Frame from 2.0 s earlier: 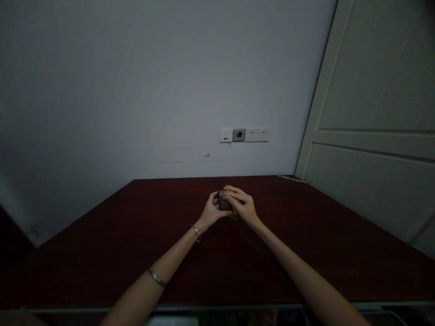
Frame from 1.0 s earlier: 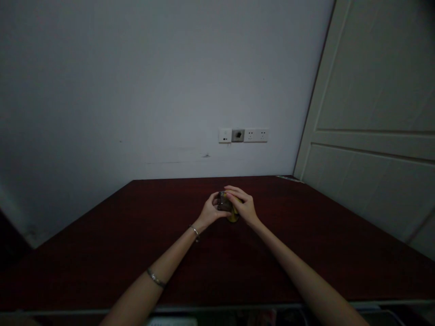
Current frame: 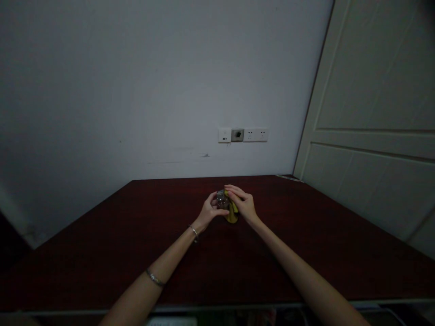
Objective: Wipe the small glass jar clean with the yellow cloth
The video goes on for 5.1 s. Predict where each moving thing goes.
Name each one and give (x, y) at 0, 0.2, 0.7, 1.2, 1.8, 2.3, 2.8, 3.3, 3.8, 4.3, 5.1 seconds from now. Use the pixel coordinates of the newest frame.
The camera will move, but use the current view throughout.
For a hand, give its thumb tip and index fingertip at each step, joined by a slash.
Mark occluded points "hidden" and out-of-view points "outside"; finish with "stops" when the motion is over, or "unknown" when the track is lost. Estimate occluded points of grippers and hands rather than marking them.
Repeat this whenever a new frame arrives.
yellow cloth: (232, 211) (228, 194) (228, 192) (229, 196) (234, 213) (233, 212) (232, 211) (232, 209) (231, 202) (234, 207) (232, 213)
left hand: (229, 213)/(222, 194) (228, 210)/(220, 193) (230, 211)/(221, 192) (229, 213)/(221, 194) (231, 209)/(225, 195) (231, 209)/(222, 195) (229, 207)/(221, 195) (228, 204)/(222, 196) (222, 198)/(224, 199) (227, 208)/(226, 195) (231, 216)/(222, 195)
right hand: (230, 193)/(225, 190) (225, 199)/(221, 197) (224, 200)/(220, 197) (223, 199)/(219, 198) (228, 195)/(224, 192) (229, 193)/(224, 191) (227, 194)/(224, 192) (228, 195)/(224, 192) (223, 212)/(223, 183) (228, 198)/(230, 180) (228, 195)/(224, 185)

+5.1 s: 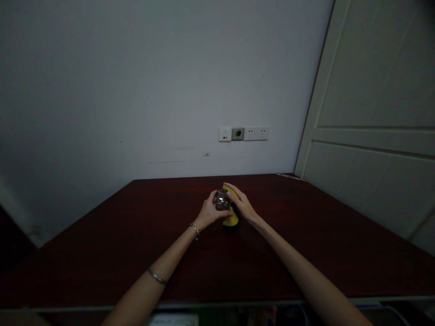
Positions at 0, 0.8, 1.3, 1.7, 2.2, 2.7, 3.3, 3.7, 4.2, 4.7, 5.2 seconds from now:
yellow cloth: (232, 212) (235, 210) (235, 209) (233, 209) (232, 209) (232, 202) (233, 201) (234, 201) (235, 204) (235, 206) (236, 212)
left hand: (231, 214)/(223, 193) (234, 217)/(223, 193) (234, 216)/(223, 192) (232, 213)/(221, 191) (231, 213)/(221, 191) (231, 213)/(222, 191) (234, 219)/(225, 194) (233, 217)/(224, 194) (233, 209)/(226, 196) (234, 211)/(227, 197) (235, 211)/(229, 200)
right hand: (228, 194)/(224, 184) (230, 192)/(226, 190) (230, 191)/(227, 187) (229, 193)/(226, 189) (227, 195)/(224, 191) (224, 199)/(221, 196) (225, 200)/(222, 199) (225, 199)/(220, 198) (226, 196)/(222, 192) stops

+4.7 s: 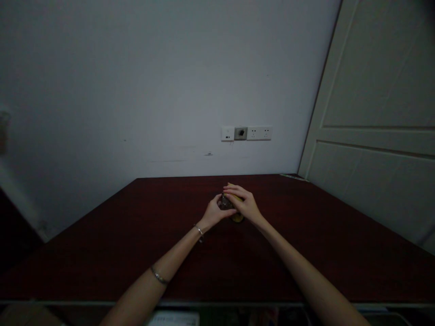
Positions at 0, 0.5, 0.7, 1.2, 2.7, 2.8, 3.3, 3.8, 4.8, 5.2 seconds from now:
left hand: (236, 211)/(229, 196) (237, 211)/(231, 200) (236, 208)/(231, 199) (234, 206)/(230, 198) (235, 215)/(228, 197) (235, 214)/(227, 196) (235, 215)/(226, 192) (235, 220)/(227, 194) (234, 224)/(226, 194) (236, 223)/(227, 195)
right hand: (228, 196)/(223, 193) (229, 196)/(225, 193) (230, 202)/(225, 199) (233, 202)/(228, 199) (228, 199)/(226, 186) (230, 195)/(226, 184) (234, 191)/(229, 189) (231, 197)/(227, 192) (227, 204)/(221, 202) (230, 194)/(226, 192)

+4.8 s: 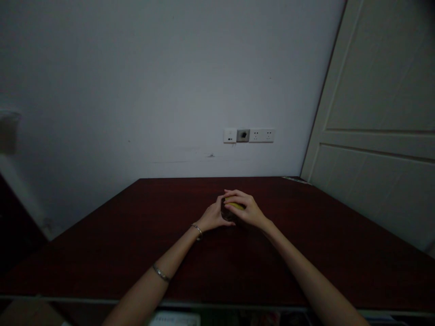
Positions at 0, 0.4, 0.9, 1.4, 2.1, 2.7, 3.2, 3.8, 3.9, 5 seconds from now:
small glass jar: (227, 210) (229, 207) (228, 207) (228, 206) (229, 204) (228, 202) (226, 198) (226, 199) (226, 198) (227, 203)
left hand: (236, 225)/(228, 196) (238, 225)/(229, 197) (238, 221)/(230, 200) (238, 221)/(231, 200) (237, 217)/(230, 203) (235, 215)/(230, 201) (232, 206)/(230, 199) (224, 201)/(230, 199) (224, 197)/(231, 198) (218, 190)/(233, 209)
right hand: (229, 206)/(223, 203) (232, 196)/(228, 194) (232, 197)/(228, 195) (233, 197)/(229, 195) (235, 194)/(232, 193) (236, 191)/(233, 189) (239, 191)/(236, 188) (245, 189)/(242, 191) (246, 189)/(243, 191) (235, 192)/(235, 188)

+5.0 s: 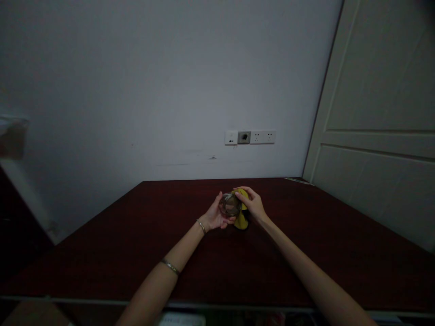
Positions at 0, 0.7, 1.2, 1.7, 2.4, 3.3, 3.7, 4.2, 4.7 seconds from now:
small glass jar: (230, 205) (227, 207) (224, 210) (227, 207) (223, 203) (221, 198) (223, 200) (222, 198) (226, 198)
yellow cloth: (242, 211) (239, 197) (229, 203) (232, 197) (244, 208) (232, 212) (240, 208) (236, 209) (229, 216)
left hand: (220, 192)/(236, 210) (218, 193)/(236, 215) (219, 194)/(233, 216) (219, 193)/(238, 217) (215, 192)/(234, 212) (211, 190)/(224, 206) (214, 190)/(232, 208) (213, 189)/(226, 207) (216, 189)/(234, 200)
right hand: (237, 194)/(238, 189) (239, 197)/(236, 189) (232, 214)/(223, 199) (234, 200)/(223, 194) (241, 198)/(235, 192) (239, 215)/(229, 205) (243, 206)/(237, 194) (243, 215)/(234, 206) (233, 222)/(224, 215)

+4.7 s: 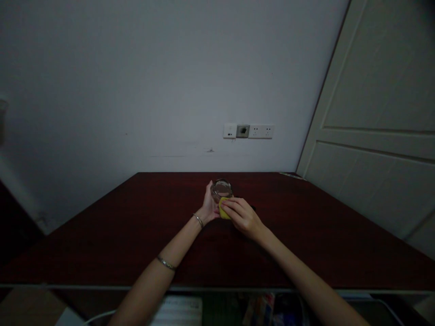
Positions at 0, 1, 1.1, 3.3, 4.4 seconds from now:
yellow cloth: (224, 209) (236, 201) (238, 202) (226, 200) (229, 199)
left hand: (212, 182)/(229, 193) (217, 186)/(227, 204) (217, 186)/(227, 204) (209, 182)/(220, 191) (214, 182)/(220, 195)
right hand: (228, 215)/(219, 207) (236, 193)/(226, 182) (239, 193)/(227, 182) (213, 212)/(202, 202) (214, 211)/(202, 204)

